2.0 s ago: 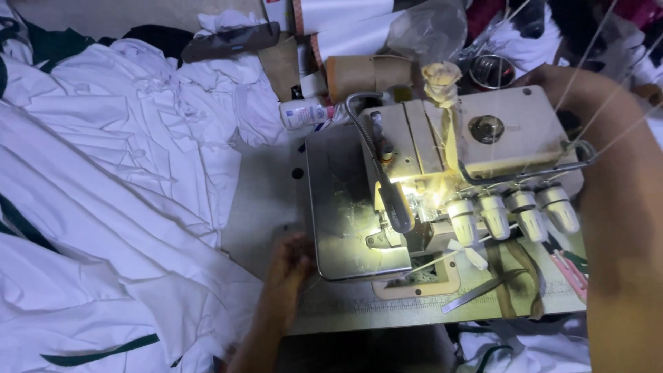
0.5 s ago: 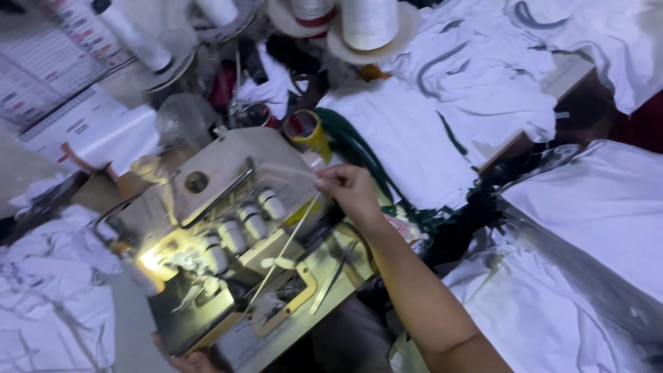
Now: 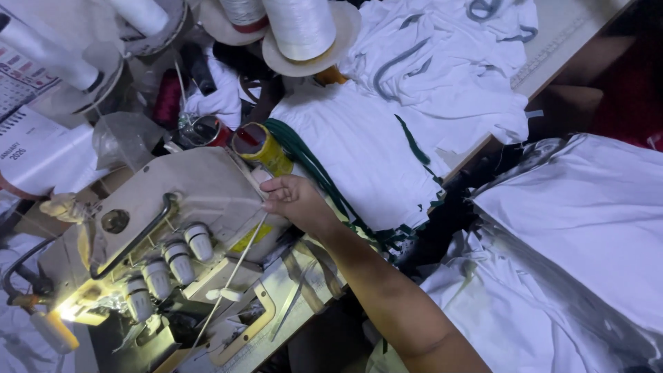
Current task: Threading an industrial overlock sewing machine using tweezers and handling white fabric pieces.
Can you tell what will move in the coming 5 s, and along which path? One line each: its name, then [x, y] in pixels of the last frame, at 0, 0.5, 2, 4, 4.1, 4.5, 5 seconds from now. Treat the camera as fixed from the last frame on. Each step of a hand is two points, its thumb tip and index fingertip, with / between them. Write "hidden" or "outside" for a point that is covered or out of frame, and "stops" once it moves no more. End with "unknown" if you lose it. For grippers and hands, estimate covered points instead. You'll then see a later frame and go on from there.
thin white cord: [236, 269] [224, 285] outside outside stops
right hand: [261, 206]/[263, 186] [259, 212]/[268, 187] [160, 359]/[173, 363] outside outside outside outside

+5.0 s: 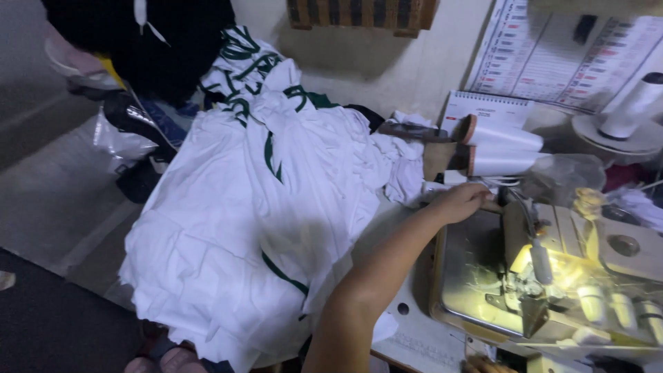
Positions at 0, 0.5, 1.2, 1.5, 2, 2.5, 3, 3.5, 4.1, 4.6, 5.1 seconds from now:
white fabric piece with green trim: [311, 202] [311, 202] [311, 202] [322, 229] [411, 325] [353, 300] outside outside outside outside outside
left hand: [487, 193]/[489, 196] [391, 168]/[454, 199] [247, 154]/[252, 134] [301, 144]/[309, 143] [359, 210]/[427, 140] [358, 238]/[385, 196] outside outside outside outside [415, 311]/[415, 310]
right hand: [460, 355]/[458, 347] outside/[468, 360] outside outside [460, 288]/[457, 257] [434, 318]/[444, 282] outside outside outside outside outside

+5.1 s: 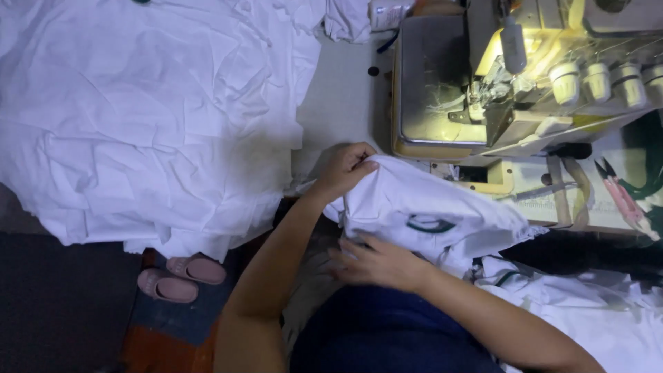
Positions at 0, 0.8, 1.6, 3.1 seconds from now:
white fabric piece with green trim: [414, 212] [386, 240] [500, 287] [417, 192]
left hand: [376, 165]/[376, 164] [374, 164]/[372, 167] [378, 279]/[381, 275] [469, 142]/[465, 140]
right hand: [356, 268]/[336, 270] [524, 336]/[502, 357] outside/[632, 319] [478, 148]/[471, 154]

